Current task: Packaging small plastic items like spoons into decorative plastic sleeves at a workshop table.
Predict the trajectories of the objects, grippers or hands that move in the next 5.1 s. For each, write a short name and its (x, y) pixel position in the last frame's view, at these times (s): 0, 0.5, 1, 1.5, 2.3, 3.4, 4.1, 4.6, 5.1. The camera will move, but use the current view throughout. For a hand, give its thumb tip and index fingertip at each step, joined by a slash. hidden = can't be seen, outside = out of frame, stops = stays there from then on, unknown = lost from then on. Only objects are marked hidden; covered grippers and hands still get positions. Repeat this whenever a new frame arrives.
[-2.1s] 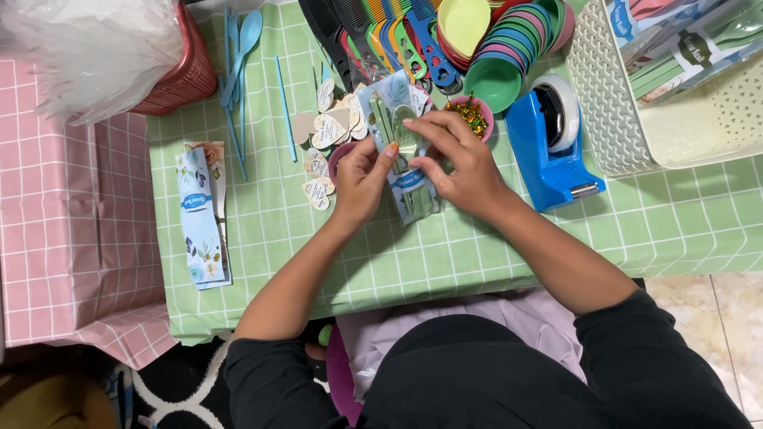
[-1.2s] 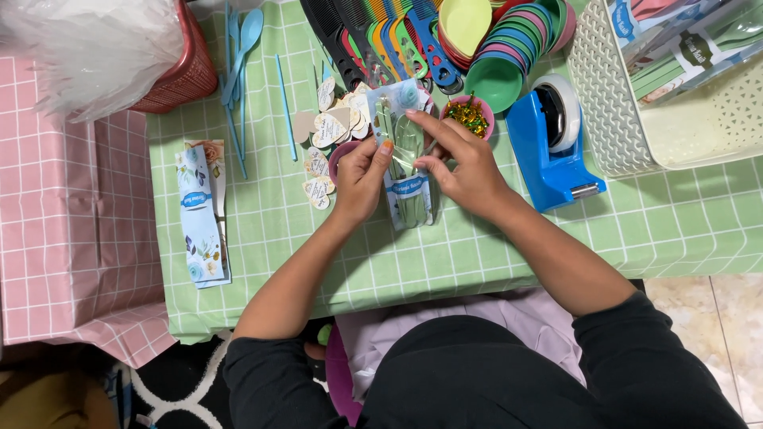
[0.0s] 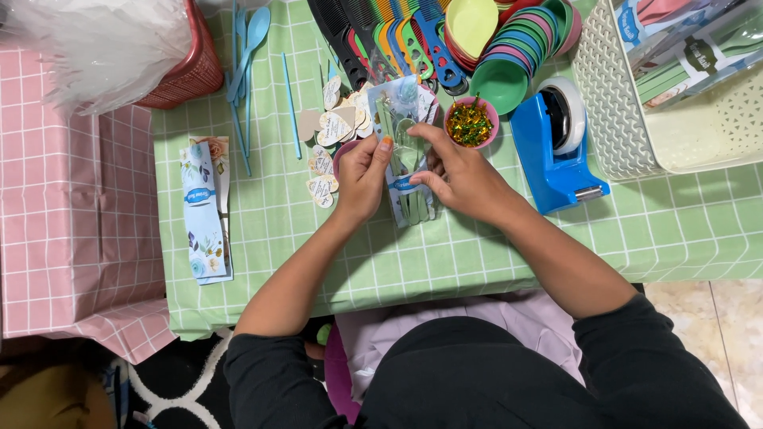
green cutlery set in floral plastic sleeve: (404, 154) (418, 164) (433, 194) (431, 194) (420, 190) (430, 170) (445, 144) (447, 135) (453, 137)
left hand: (385, 137)/(391, 166) (404, 154)/(409, 177) (426, 177)/(413, 197) (421, 178)/(410, 198) (405, 166)/(421, 174) (439, 183)/(423, 166) (436, 188)/(439, 165) (439, 194)/(439, 177) (446, 191)/(445, 187)
right hand: (411, 179)/(412, 128) (434, 150)/(437, 106) (489, 108)/(489, 112) (452, 140)/(446, 135) (435, 148)/(434, 143) (480, 102)/(467, 128) (496, 94)/(486, 93) (462, 106)/(474, 113) (465, 110)/(478, 114)

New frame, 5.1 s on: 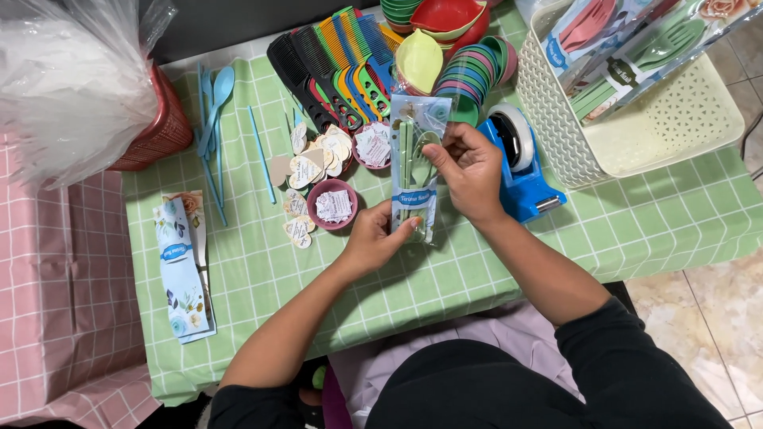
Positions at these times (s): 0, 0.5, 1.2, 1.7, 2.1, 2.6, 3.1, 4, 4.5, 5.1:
green cutlery set in floral plastic sleeve: (417, 168) (420, 175) (429, 198) (432, 200) (431, 204) (426, 208) (418, 207) (393, 193) (393, 183) (383, 191)
left hand: (418, 218)/(417, 214) (416, 223)/(419, 223) (400, 198)/(396, 168) (424, 150)/(434, 129) (419, 149)/(431, 134) (409, 153)/(420, 147) (392, 138)/(379, 125) (355, 122)/(339, 106) (359, 119)/(369, 110) (348, 119)/(315, 84)
right hand: (424, 143)/(436, 145) (435, 133)/(434, 141) (450, 125)/(436, 126) (457, 125)/(439, 126) (440, 138)/(437, 128) (439, 138)/(442, 121) (437, 145)/(427, 121) (395, 192)/(398, 175) (397, 185)/(422, 183) (392, 190)/(393, 180)

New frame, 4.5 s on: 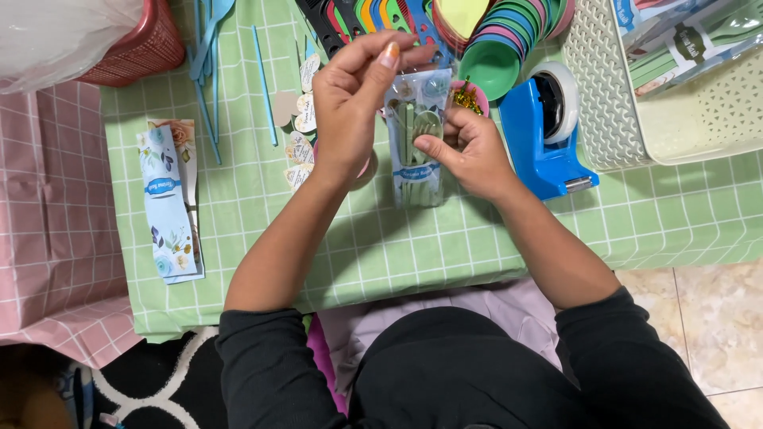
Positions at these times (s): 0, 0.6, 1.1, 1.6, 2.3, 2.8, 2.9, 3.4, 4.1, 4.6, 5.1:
green cutlery set in floral plastic sleeve: (417, 138) (405, 145) (418, 108) (374, 72) (390, 98) (405, 92) (404, 89) (420, 121) (418, 178) (418, 189) (419, 187)
left hand: (394, 52)/(408, 42) (381, 51)/outside (378, 34)/(371, 13) outside (342, 15)/(359, 4) (330, 29)/outside (330, 30)/outside (401, 56)/(407, 34) (401, 99)/(398, 90) (400, 120)/(399, 108) (399, 121)/(399, 111)
right hand: (417, 141)/(446, 143) (411, 146)/(414, 134) (418, 133)/(428, 92) (410, 157)/(407, 148) (429, 128)/(431, 106) (392, 164)/(427, 88) (410, 141)/(428, 86) (438, 131)/(422, 117) (435, 117)/(429, 113) (430, 109)/(425, 102) (431, 112)/(426, 103)

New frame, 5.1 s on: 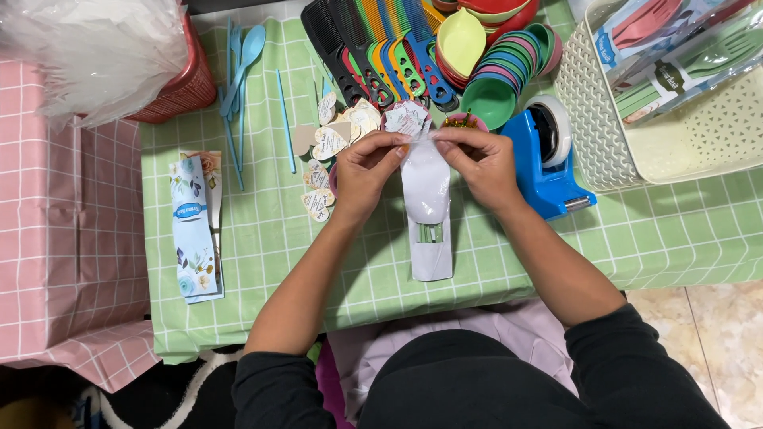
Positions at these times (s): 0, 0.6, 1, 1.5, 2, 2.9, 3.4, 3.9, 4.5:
green cutlery set in floral plastic sleeve: (428, 209) (426, 215) (427, 214) (431, 207) (426, 204) (450, 231) (450, 237) (453, 240) (452, 242)
left hand: (409, 149)/(408, 140) (402, 162)/(414, 162) (409, 159)/(404, 147) (416, 163)/(428, 151) (408, 162)/(425, 139) (433, 188)/(450, 167) (437, 189)/(453, 170) (440, 194)/(457, 175) (443, 194)/(459, 177)
right hand: (437, 141)/(433, 133) (447, 157)/(433, 159) (450, 155)/(433, 165) (455, 148)/(439, 160) (464, 158)/(436, 169) (589, 178)/(577, 178) (580, 180)/(577, 181) (580, 193)/(583, 184) (582, 221)/(607, 185)

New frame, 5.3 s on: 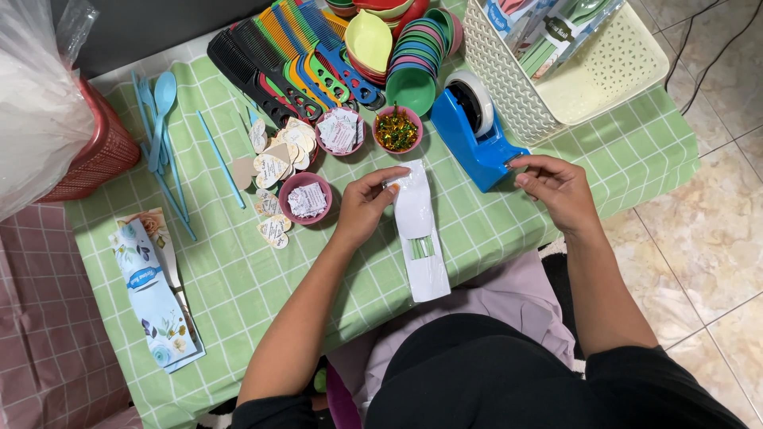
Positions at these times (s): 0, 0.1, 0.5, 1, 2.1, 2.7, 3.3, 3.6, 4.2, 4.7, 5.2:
green cutlery set in floral plastic sleeve: (418, 231) (419, 231) (419, 231) (419, 231) (419, 231) (418, 231) (411, 216) (410, 217) (409, 219) (406, 227) (407, 229)
left hand: (395, 187)/(405, 169) (396, 188)/(406, 169) (396, 187)/(407, 168) (396, 188)/(407, 170) (395, 188)/(406, 169) (394, 187)/(405, 168) (383, 181)/(388, 150) (390, 186)/(393, 155) (383, 191)/(398, 174) (384, 197)/(399, 188) (385, 202)/(400, 193)
right hand: (514, 175)/(514, 156) (514, 174)/(511, 156) (516, 175)/(513, 155) (512, 173)/(516, 160) (513, 176)/(519, 142) (505, 188)/(524, 141) (441, 204)/(451, 177) (415, 194)/(431, 183) (413, 185)/(424, 174) (428, 205)/(427, 192) (445, 220)/(437, 210)

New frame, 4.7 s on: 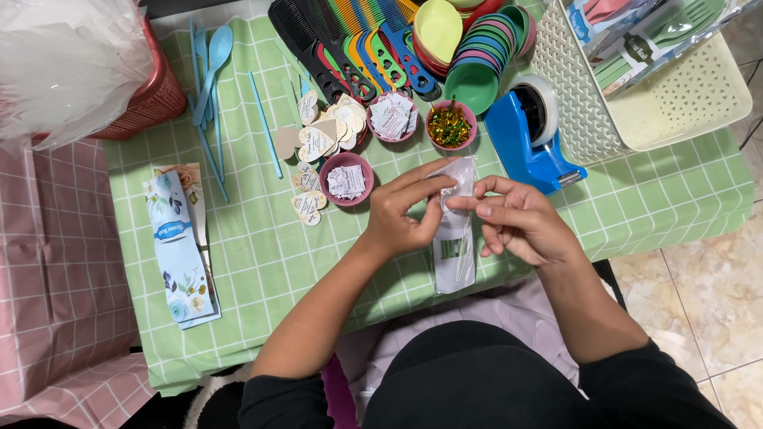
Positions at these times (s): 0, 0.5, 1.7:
green cutlery set in floral plastic sleeve: (453, 226) (454, 229) (441, 197)
left hand: (437, 192)/(456, 185) (438, 198)/(459, 191) (417, 163)/(423, 128)
right hand: (479, 208)/(479, 194) (493, 227)/(485, 215) (423, 246)/(445, 188)

